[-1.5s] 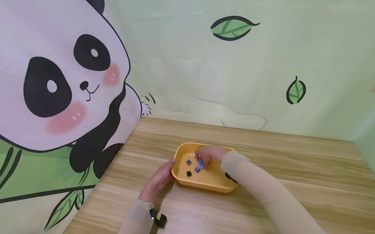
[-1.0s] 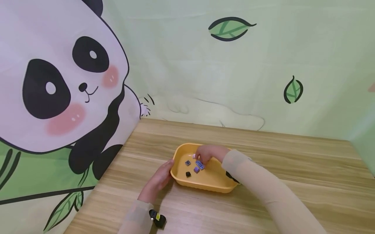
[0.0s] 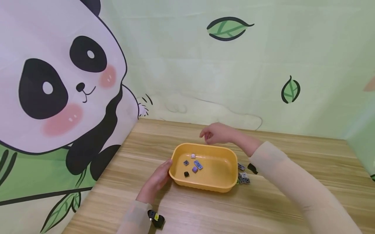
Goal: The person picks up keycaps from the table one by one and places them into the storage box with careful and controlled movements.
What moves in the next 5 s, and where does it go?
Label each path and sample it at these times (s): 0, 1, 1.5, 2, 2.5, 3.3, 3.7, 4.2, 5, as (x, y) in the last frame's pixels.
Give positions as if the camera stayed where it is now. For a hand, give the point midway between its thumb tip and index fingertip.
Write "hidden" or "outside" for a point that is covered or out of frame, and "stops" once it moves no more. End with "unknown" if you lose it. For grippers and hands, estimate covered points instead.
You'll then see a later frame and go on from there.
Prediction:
square gray keycap: (247, 180) (247, 180) (247, 180) (247, 180) (247, 180) (247, 181) (250, 173) (246, 153) (226, 141)
right hand: (199, 138) (240, 149) (243, 172) (243, 177) (240, 177) (240, 177) (242, 170) (238, 153) (220, 141)

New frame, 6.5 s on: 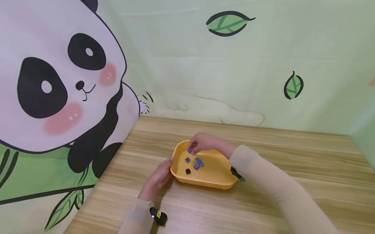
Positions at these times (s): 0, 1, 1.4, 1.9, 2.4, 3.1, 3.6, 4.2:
square gray keycap: (190, 150) (184, 161) (184, 164) stops
right hand: (188, 149) (183, 159) (183, 161) (182, 163) (181, 161) (184, 144) (211, 140) (239, 152)

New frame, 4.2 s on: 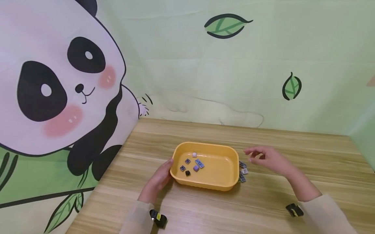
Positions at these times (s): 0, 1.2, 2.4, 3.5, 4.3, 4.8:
square white keycap: (244, 171) (244, 171) (245, 168) (236, 143) (213, 140) (204, 151)
right hand: (239, 153) (238, 168) (238, 166) (229, 142) (211, 140) (202, 150)

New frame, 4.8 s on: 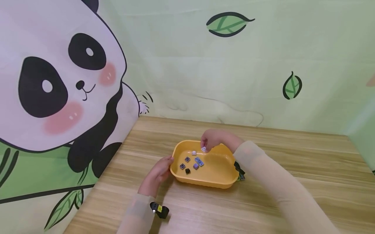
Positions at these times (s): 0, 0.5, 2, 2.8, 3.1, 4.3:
square white keycap: (204, 149) (202, 153) (201, 172) stops
right hand: (202, 148) (200, 151) (198, 168) (200, 157) (203, 145) (243, 155)

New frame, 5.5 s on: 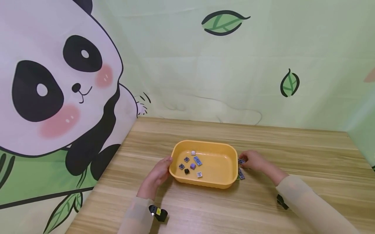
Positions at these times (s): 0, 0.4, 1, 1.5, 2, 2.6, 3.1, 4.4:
long gray keycap: (241, 161) (242, 160) (245, 153) (243, 144) (234, 138) (214, 144) (208, 157) (205, 166)
right hand: (234, 160) (235, 159) (239, 153) (237, 143) (229, 139) (212, 143) (207, 154) (205, 162)

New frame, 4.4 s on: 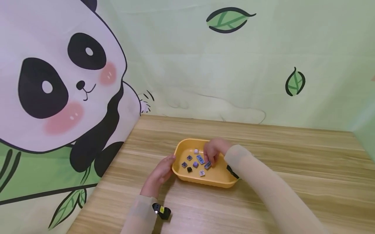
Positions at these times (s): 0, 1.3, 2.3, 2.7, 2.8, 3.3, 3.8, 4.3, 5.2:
long gray keycap: (244, 173) (244, 173) (244, 173) (244, 173) (244, 173) (244, 173) (244, 171) (244, 169) (249, 150)
right hand: (207, 161) (205, 144) (238, 147) (242, 162) (241, 165) (239, 168) (238, 169) (238, 166) (244, 149)

